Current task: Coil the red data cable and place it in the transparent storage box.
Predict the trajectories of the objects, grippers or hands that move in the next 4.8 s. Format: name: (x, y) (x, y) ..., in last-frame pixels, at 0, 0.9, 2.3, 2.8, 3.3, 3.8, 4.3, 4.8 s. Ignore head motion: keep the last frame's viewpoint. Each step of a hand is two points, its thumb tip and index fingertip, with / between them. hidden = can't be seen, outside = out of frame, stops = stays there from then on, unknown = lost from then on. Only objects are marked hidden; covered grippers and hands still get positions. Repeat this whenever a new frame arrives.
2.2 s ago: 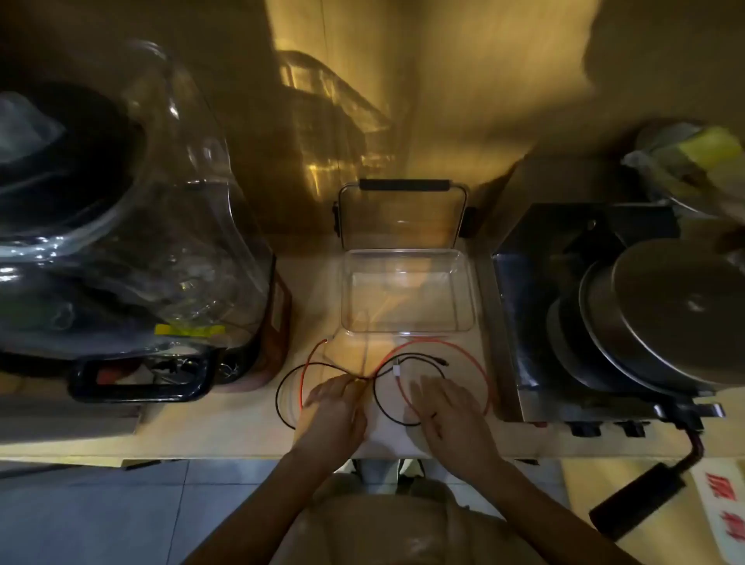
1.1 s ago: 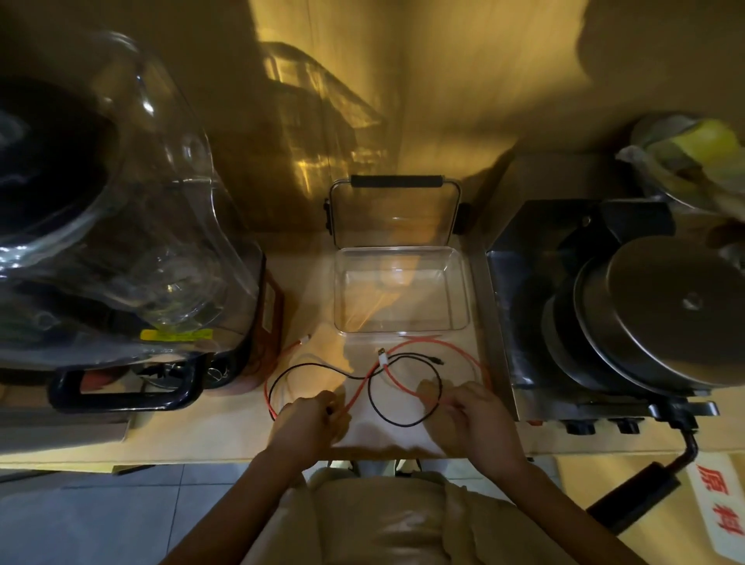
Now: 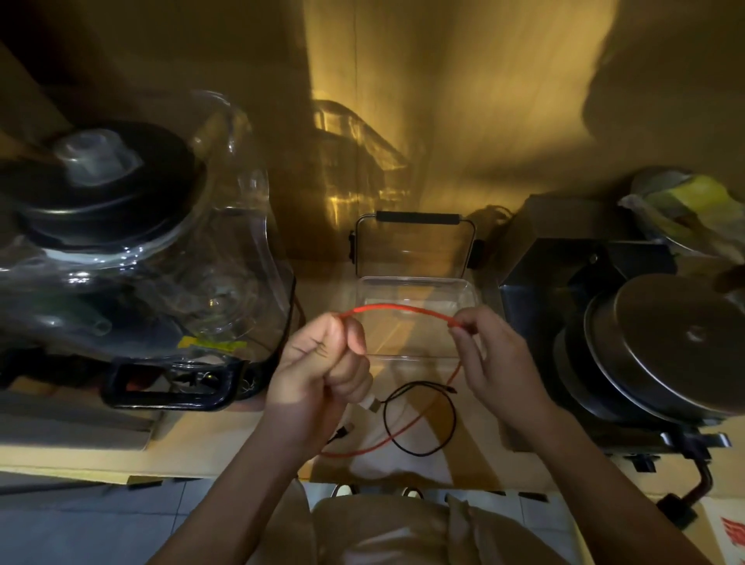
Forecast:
red data cable: (402, 309) (401, 197) (401, 391) (406, 379) (410, 321) (435, 357) (449, 363) (417, 304)
left hand: (348, 328)/(364, 354) (294, 277)/(317, 303) (402, 375)/(387, 398) (376, 388)/(333, 430) (324, 338)/(288, 384) (370, 383)/(356, 394) (384, 413)/(347, 442) (367, 373)/(344, 402)
right hand: (455, 328)/(449, 328) (501, 307)/(495, 287) (444, 389)/(444, 382) (512, 371)/(516, 364) (554, 371)/(561, 375) (609, 351)/(609, 354) (610, 357)/(615, 360) (533, 377)/(536, 395)

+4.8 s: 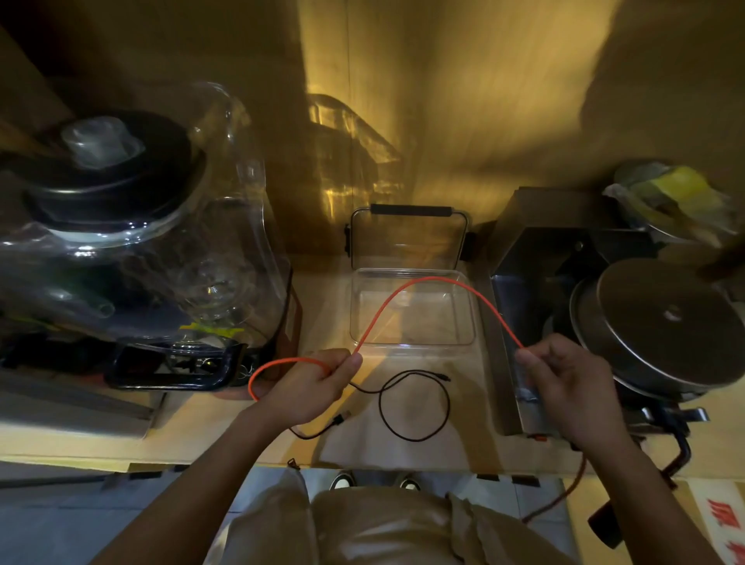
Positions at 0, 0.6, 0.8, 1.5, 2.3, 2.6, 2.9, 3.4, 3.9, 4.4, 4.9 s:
red data cable: (407, 283) (425, 279) (429, 290) (385, 340) (396, 349) (403, 366) (415, 391) (364, 373) (356, 345) (353, 327) (380, 338)
left hand: (361, 354)/(340, 383) (372, 343)/(342, 375) (358, 328)/(350, 353) (333, 300)/(349, 300) (412, 364)/(420, 324) (416, 392)/(435, 375) (417, 375)/(420, 406) (343, 336)/(310, 368) (317, 309)/(309, 334) (330, 277)/(353, 269) (400, 315)/(403, 287)
right hand: (520, 355)/(522, 372) (553, 343)/(542, 378) (569, 338)/(550, 352) (484, 397)/(487, 411) (455, 410)/(455, 424) (457, 398)/(460, 416) (455, 399)/(459, 415) (519, 371)/(520, 374) (536, 338)/(537, 339) (456, 408)/(457, 405) (433, 406)/(429, 412)

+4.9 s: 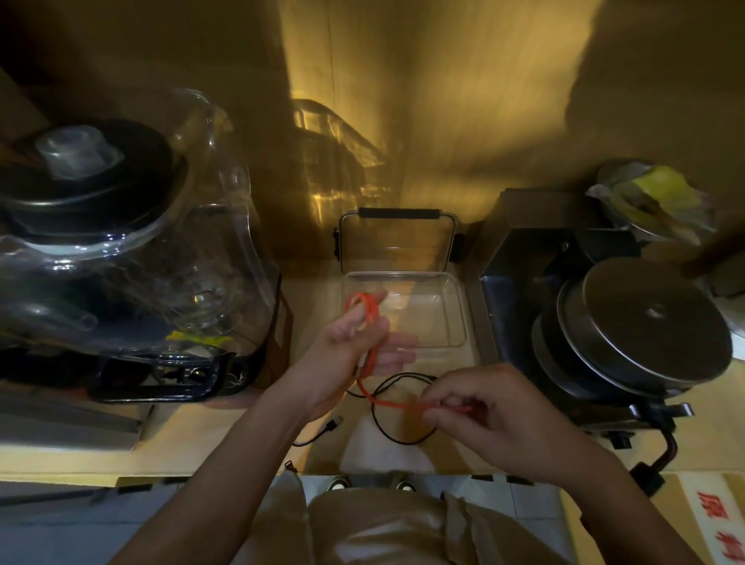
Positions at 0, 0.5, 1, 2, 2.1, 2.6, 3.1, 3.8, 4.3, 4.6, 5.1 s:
red data cable: (368, 344) (395, 381) (383, 380) (410, 347) (411, 340) (411, 309) (417, 311) stops
left hand: (388, 320)/(391, 291) (398, 339)/(432, 369) (364, 325)/(383, 350) (376, 326)/(399, 327) (382, 324)/(400, 320) (386, 300)/(393, 287) (406, 305)/(401, 305) (399, 310)/(404, 302) (388, 307)/(392, 302) (375, 315)/(384, 310) (346, 367)/(355, 368)
right hand: (422, 411)/(418, 417) (427, 337)/(412, 346) (418, 340)/(386, 354) (443, 329)/(426, 325) (444, 323)/(429, 318) (431, 297)/(433, 289) (425, 302)/(437, 294) (419, 313)/(433, 291) (426, 313)/(427, 295) (424, 315)/(420, 306) (426, 388)/(416, 376)

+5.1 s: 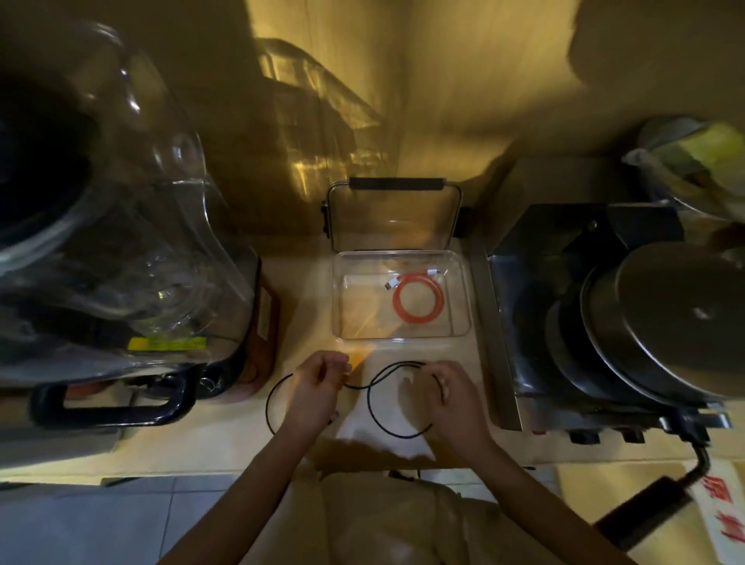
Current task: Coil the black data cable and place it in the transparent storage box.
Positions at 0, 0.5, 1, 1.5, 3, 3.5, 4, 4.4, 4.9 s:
black data cable: (375, 395) (375, 395) (377, 400) (386, 402) (373, 389) (392, 375) (376, 349) (370, 343) (397, 375)
left hand: (336, 363)/(347, 364) (313, 438)/(310, 433) (303, 450)/(311, 456) (298, 452)/(311, 447) (359, 374)/(360, 371) (369, 359)/(380, 354) (336, 332)/(344, 339) (324, 338)/(326, 342) (380, 378)/(382, 376)
right hand: (426, 386)/(415, 373) (407, 451)/(408, 467) (432, 455)/(419, 434) (437, 456)/(422, 435) (376, 383)/(350, 406) (369, 376)/(347, 415) (471, 302)/(472, 367) (550, 288)/(548, 331) (423, 313)/(408, 350)

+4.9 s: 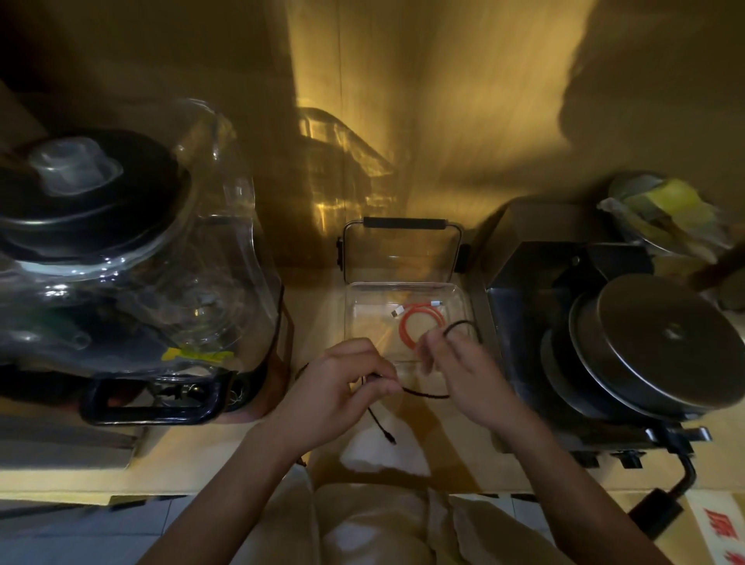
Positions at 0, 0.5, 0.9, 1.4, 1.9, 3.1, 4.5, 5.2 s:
black data cable: (407, 388) (404, 374) (442, 359) (439, 346) (414, 388) (413, 378) (410, 406) (421, 399)
left hand: (397, 380)/(398, 380) (399, 348)/(409, 353) (411, 367)/(424, 366) (406, 373)/(406, 389) (392, 348)/(389, 346) (401, 382)/(401, 381) (413, 402)/(403, 363) (416, 389)/(421, 384)
right hand: (433, 327)/(419, 360) (437, 334)/(420, 397) (483, 295)/(439, 278) (432, 320)/(409, 327) (391, 404)/(408, 450) (390, 373)/(398, 423) (401, 365)/(392, 443) (388, 414)/(390, 436)

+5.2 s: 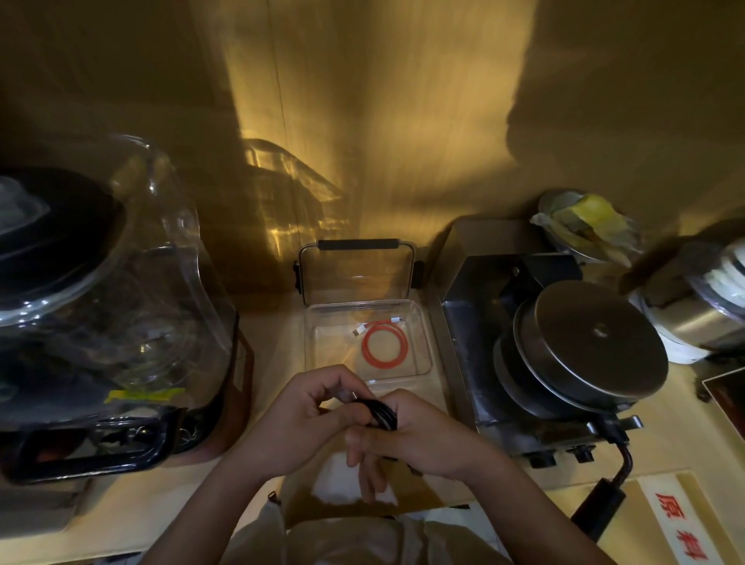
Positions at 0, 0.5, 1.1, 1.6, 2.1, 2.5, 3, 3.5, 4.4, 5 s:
black data cable: (375, 416) (392, 400) (429, 392) (396, 389) (350, 352) (347, 357) (346, 362) (349, 368) (340, 356) (341, 355)
left hand: (369, 406)/(374, 401) (377, 379)/(377, 378) (409, 374)/(409, 377) (372, 376)/(383, 372) (332, 342)/(335, 341) (340, 340)/(337, 341) (337, 344)/(337, 346) (342, 347)/(340, 338) (342, 366)/(342, 367) (351, 379)/(340, 377)
right hand: (343, 434)/(346, 457) (384, 409)/(381, 390) (442, 400)/(429, 370) (408, 378)/(396, 359) (375, 350)/(367, 334) (373, 356)/(363, 353) (368, 372)/(358, 380) (373, 370)/(364, 371) (371, 370)/(360, 367) (367, 371)/(357, 375)

